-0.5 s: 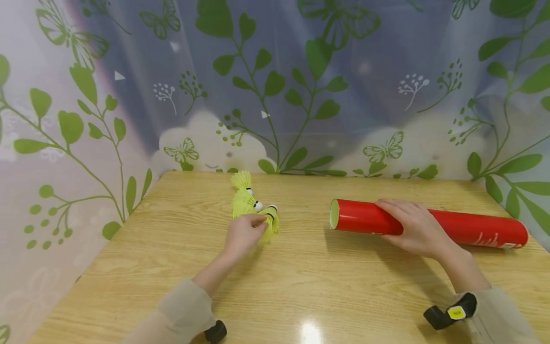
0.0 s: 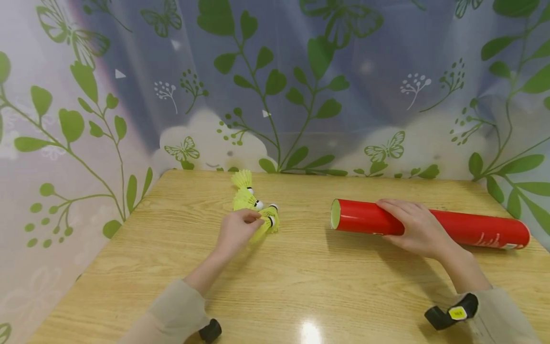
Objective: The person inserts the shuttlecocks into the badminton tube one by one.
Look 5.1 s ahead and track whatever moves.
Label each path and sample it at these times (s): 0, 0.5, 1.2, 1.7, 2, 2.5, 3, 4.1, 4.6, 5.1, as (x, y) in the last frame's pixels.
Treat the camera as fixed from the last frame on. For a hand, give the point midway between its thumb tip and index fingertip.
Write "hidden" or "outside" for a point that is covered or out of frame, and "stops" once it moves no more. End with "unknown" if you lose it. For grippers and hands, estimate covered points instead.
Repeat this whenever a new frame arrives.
yellow shuttlecock: (262, 227) (269, 220) (298, 208) (317, 209) (325, 212) (331, 212) (330, 212) (330, 213) (334, 213) (334, 215)
left hand: (263, 217) (264, 212) (290, 203) (309, 202) (318, 205) (327, 204) (327, 201) (327, 206) (332, 207) (335, 209)

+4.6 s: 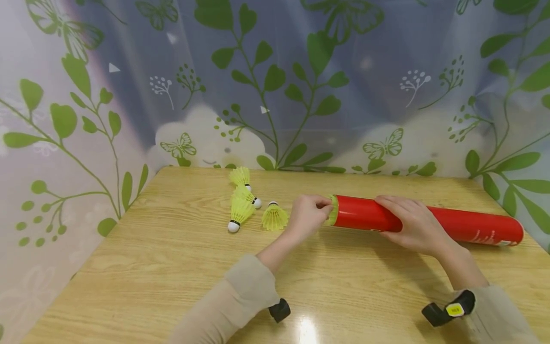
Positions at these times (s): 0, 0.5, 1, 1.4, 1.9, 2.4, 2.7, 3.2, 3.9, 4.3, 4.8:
yellow shuttlecock: (274, 216) (274, 216) (274, 216) (274, 216) (274, 216) (274, 216) (276, 217) (278, 219) (270, 215) (271, 217) (284, 210)
left hand: (330, 204) (333, 206) (334, 207) (335, 208) (334, 210) (307, 209) (290, 206) (279, 207) (273, 206) (274, 206) (279, 203)

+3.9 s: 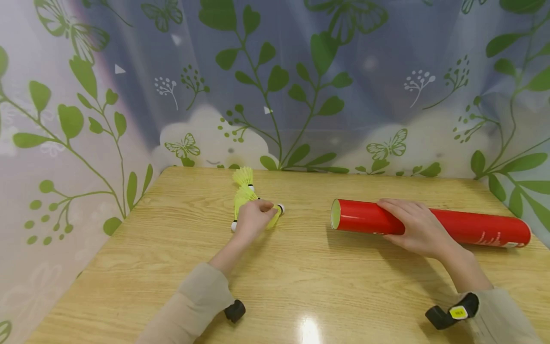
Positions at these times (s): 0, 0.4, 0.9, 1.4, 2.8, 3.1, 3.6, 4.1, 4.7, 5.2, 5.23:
yellow shuttlecock: (273, 215) (274, 217) (287, 210) (302, 205) (334, 210) stops
left hand: (276, 206) (277, 206) (282, 203) (294, 197) (327, 202) (327, 202) (327, 206) (327, 205) (335, 207) stops

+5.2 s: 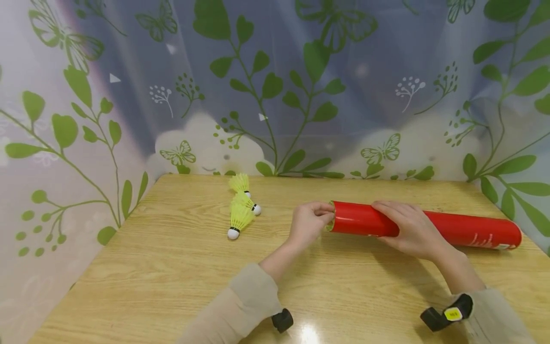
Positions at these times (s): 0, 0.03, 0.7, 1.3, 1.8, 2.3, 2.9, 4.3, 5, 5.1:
yellow shuttlecock: (240, 221) (240, 221) (240, 221) (240, 221) (240, 221) (240, 221) (239, 221) (238, 223) (270, 214) (274, 214)
left hand: (332, 211) (332, 211) (333, 212) (325, 212) (294, 216) (253, 212) (232, 205) (235, 210) (260, 203) (264, 204)

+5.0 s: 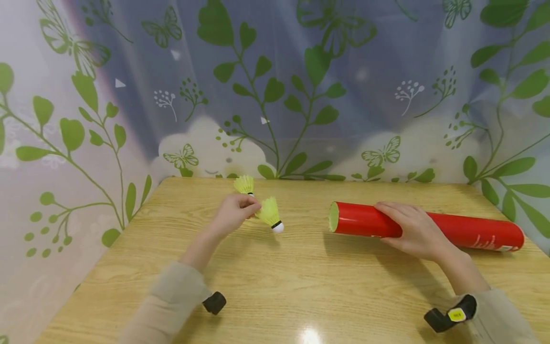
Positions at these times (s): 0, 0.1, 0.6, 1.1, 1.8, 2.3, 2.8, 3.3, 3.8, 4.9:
yellow shuttlecock: (272, 215) (276, 215) (296, 211) (317, 213) (328, 213) (329, 216) (331, 217) (332, 214) (333, 213) hidden
left hand: (262, 205) (266, 206) (284, 205) (303, 205) (314, 212) (318, 217) (323, 217) (325, 216) (331, 217) (333, 224)

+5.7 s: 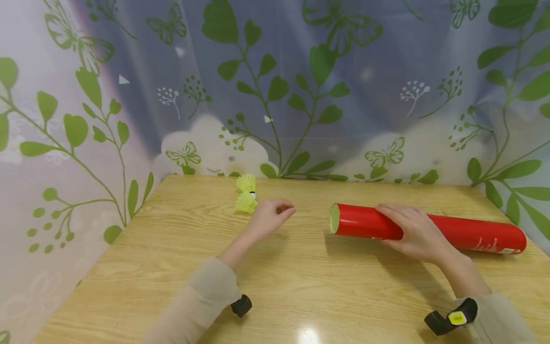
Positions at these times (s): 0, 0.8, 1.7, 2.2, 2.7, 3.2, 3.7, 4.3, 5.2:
yellow shuttlecock: (246, 203) (251, 206) (254, 206) (265, 202) (290, 205) (311, 211) (327, 215) (332, 216) (336, 216)
left hand: (295, 207) (244, 195) (245, 204) (258, 204) (279, 207) (299, 215) (314, 220) (323, 223) (332, 223)

